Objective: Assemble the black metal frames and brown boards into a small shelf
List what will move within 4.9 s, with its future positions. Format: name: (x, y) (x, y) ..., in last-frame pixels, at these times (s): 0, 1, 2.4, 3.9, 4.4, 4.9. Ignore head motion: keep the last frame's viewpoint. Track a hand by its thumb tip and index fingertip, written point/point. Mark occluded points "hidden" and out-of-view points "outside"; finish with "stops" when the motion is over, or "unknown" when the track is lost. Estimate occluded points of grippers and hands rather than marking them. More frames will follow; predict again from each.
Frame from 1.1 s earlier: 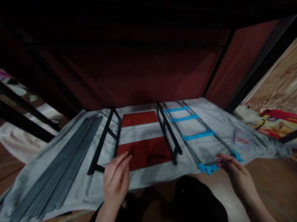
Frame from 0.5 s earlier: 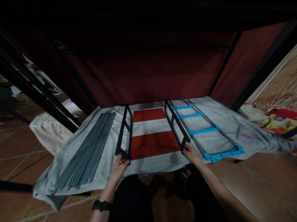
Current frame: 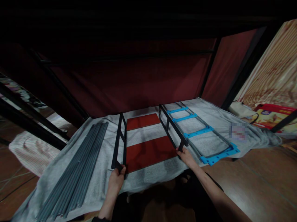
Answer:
left hand: (124, 167)/(125, 167) (125, 170)/(125, 170) (125, 171)/(125, 173) (125, 174)/(125, 172) (124, 173)/(124, 171) (125, 172)/(124, 170)
right hand: (177, 152)/(175, 150) (178, 152)/(177, 150) (169, 164)/(166, 160) (146, 144)/(148, 143) (145, 142)/(147, 141) (151, 149)/(149, 145)

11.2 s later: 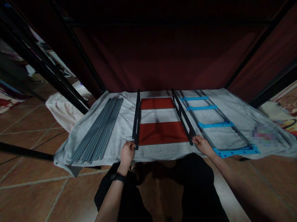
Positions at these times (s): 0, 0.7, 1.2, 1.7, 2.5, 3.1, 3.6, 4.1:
right hand: (193, 140)/(193, 142) (194, 140)/(192, 141) (193, 141)/(192, 142) (185, 147)/(182, 146) (157, 124)/(160, 123) (157, 124)/(161, 124) (161, 127)/(162, 124) (162, 127)/(161, 124)

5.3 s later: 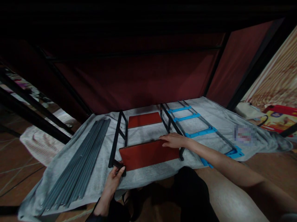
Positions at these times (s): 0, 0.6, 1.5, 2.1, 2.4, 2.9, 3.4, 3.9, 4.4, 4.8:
left hand: (126, 166)/(126, 163) (128, 167)/(126, 168) (124, 173)/(126, 167) (122, 174)/(126, 174) (122, 173)/(125, 173) stops
right hand: (164, 146)/(158, 141) (166, 152)/(163, 149) (169, 152)/(168, 151) stops

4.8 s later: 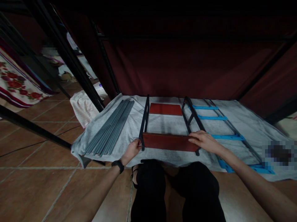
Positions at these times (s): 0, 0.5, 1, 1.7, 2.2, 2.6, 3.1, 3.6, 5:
left hand: (140, 146)/(141, 146) (140, 146)/(142, 147) (140, 147)/(142, 146) (140, 146)/(142, 148) (140, 146)/(142, 148) (140, 146)/(142, 147) (141, 146)/(142, 148) (140, 146)/(143, 146) (136, 140)/(137, 129)

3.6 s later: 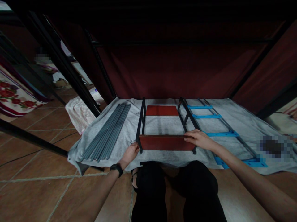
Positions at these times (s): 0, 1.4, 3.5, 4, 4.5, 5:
left hand: (138, 149)/(141, 148) (133, 143)/(133, 132) (207, 142)/(206, 135) (207, 142)/(206, 135) unknown
right hand: (185, 139)/(183, 138) (185, 139)/(184, 139) (197, 148)/(193, 145) stops

